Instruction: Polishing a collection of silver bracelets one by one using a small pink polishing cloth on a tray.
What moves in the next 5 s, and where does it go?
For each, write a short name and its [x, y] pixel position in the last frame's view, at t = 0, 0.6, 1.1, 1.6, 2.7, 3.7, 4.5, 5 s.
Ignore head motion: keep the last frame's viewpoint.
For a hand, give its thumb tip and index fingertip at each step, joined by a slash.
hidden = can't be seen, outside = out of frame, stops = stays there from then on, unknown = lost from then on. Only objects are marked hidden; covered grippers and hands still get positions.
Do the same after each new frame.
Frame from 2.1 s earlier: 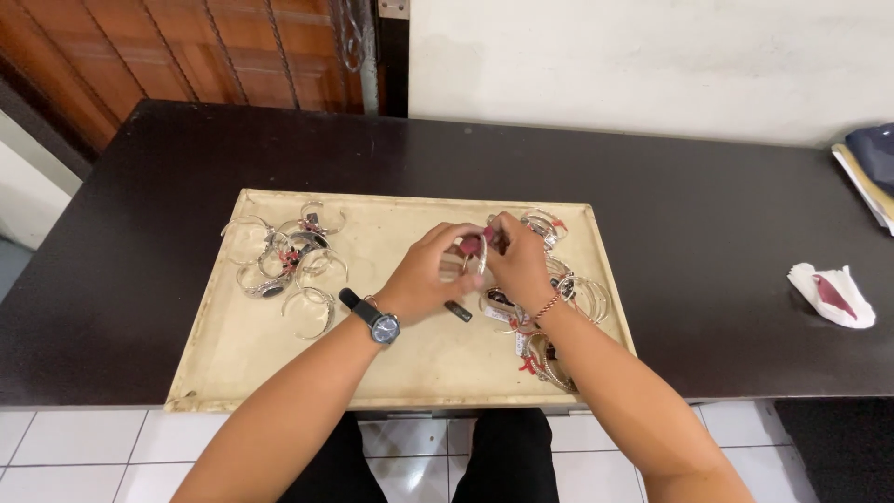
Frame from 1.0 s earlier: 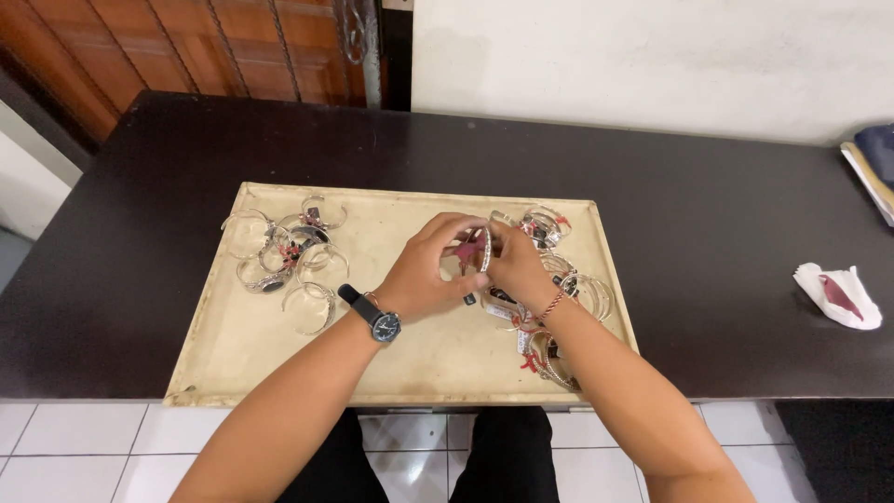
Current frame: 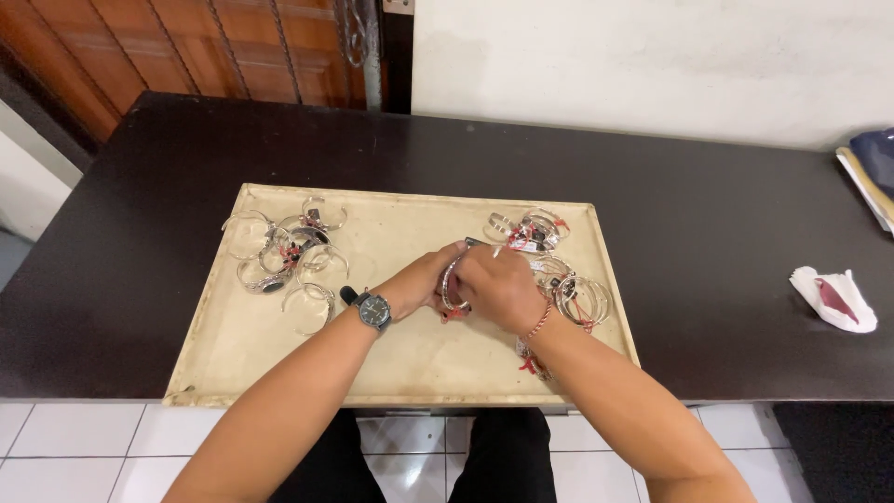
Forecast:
small pink polishing cloth: [455, 282] [464, 268] [477, 242] [482, 243] [563, 194] [581, 188] [585, 186] [556, 196]
round silver bangle with black tag: [453, 282] [458, 282] [470, 249] [462, 265] [382, 208] [318, 256] stops
wide silver cuff bracelet: [499, 226] [499, 226] [499, 226] [499, 226] [499, 226] hidden [554, 227] [486, 226]
left hand: [468, 244]/[477, 272] [469, 244]/[479, 269] [485, 273]/[481, 230] [464, 241]/[476, 242] [402, 217]/[392, 181] [525, 243]/[537, 222] [550, 213]/[555, 215] [471, 202]/[477, 201]
right hand: [464, 270]/[466, 278] [467, 263]/[471, 267] [476, 242]/[488, 242] [487, 241]/[494, 242] [555, 192]/[572, 201] [576, 190]/[584, 195] [577, 186]/[584, 193] [549, 208]/[554, 191]

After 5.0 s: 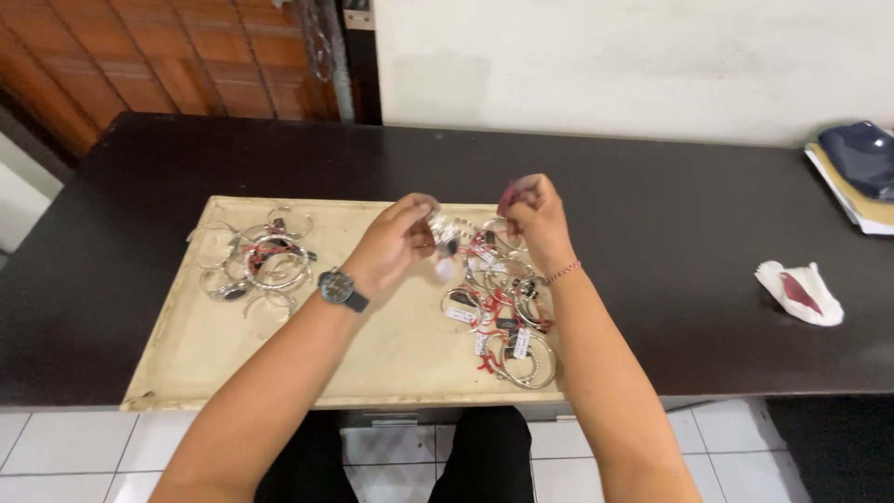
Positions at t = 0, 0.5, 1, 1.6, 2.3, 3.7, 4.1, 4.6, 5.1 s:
small pink polishing cloth: [513, 198] [428, 250] [417, 259] [448, 235] [456, 218] [442, 235] [453, 226] [457, 222] [445, 233]
wide silver cuff bracelet: [447, 231] [412, 243] [408, 243] [438, 226] [445, 245] [440, 225] [439, 241] [440, 242] [438, 224]
left hand: [429, 206]/[436, 206] [403, 225]/[410, 223] [402, 225]/[411, 222] [418, 239]/[430, 236] [435, 252]/[438, 250] [423, 245]/[432, 246] [428, 247]/[435, 244] [431, 249]/[432, 242] [429, 243]/[425, 235]
right hand: [506, 210]/[511, 194] [421, 267]/[420, 252] [409, 253]/[416, 242] [441, 224]/[448, 225] [455, 207]/[459, 225] [436, 227]/[450, 231] [447, 216]/[448, 221] [451, 216]/[453, 228] [441, 228]/[449, 225]

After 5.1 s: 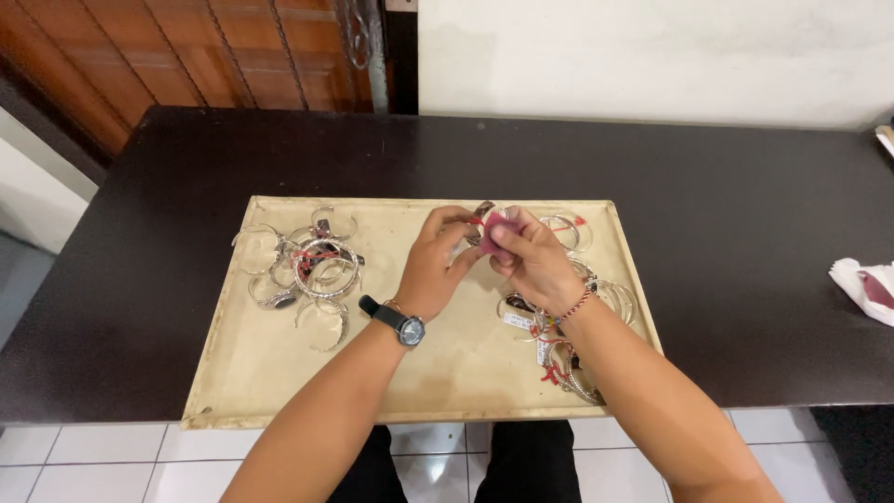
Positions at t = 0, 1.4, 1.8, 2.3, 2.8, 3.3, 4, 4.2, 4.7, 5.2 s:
wide silver cuff bracelet: [487, 224] [484, 229] [485, 237] [486, 248] [488, 223] [491, 257] [488, 258] [503, 260] [483, 253] [478, 248]
left hand: [484, 245]/[477, 237] [479, 246]/[485, 245] [486, 247]/[481, 252] [498, 260]/[485, 256] [481, 257]/[481, 255] [492, 260]/[492, 260] [488, 260]/[491, 258] [498, 265]/[501, 259] [496, 256]/[495, 257] [491, 253]/[491, 245]
right hand: [493, 228]/[502, 225] [484, 233]/[496, 235] [486, 229]/[491, 236] [496, 220]/[497, 227] [488, 232]/[497, 231] [498, 215]/[501, 228] [496, 221]/[500, 226] [510, 205]/[511, 236] [496, 217]/[496, 231] [498, 224]/[504, 226]

